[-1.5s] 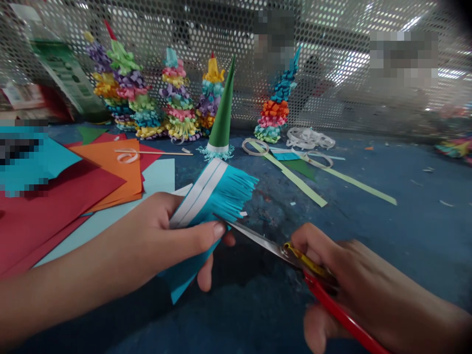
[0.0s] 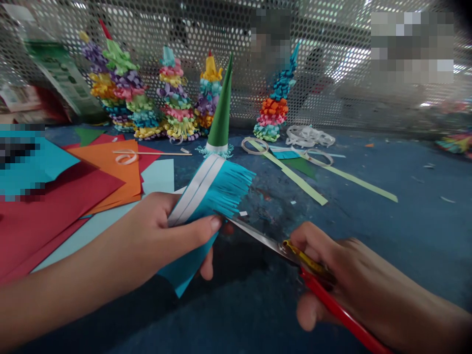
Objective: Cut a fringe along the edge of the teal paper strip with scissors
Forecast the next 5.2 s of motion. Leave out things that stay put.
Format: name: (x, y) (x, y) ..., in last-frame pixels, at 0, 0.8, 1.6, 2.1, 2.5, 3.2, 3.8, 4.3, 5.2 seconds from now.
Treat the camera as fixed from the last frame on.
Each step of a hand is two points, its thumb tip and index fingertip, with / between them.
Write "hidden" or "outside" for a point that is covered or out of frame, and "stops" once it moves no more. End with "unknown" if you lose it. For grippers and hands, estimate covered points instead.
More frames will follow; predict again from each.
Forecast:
teal paper strip with white edge: (206, 213) (204, 208) (209, 217) (206, 219) (206, 209) (208, 211) (213, 225) (209, 221) (206, 212)
left hand: (219, 222)/(204, 267) (219, 220)/(205, 259) (233, 234)/(229, 251) (234, 230)/(229, 246) (221, 224)/(208, 260) (222, 226)/(209, 265) (237, 238)/(234, 253) (231, 234)/(219, 270) (225, 225)/(209, 267)
right hand: (288, 300)/(301, 271) (293, 297)/(299, 271) (302, 313)/(297, 273) (303, 302)/(300, 279) (288, 304)/(299, 272) (296, 290)/(294, 271) (308, 290)/(292, 277) (313, 290)/(298, 274) (290, 297)/(303, 273)

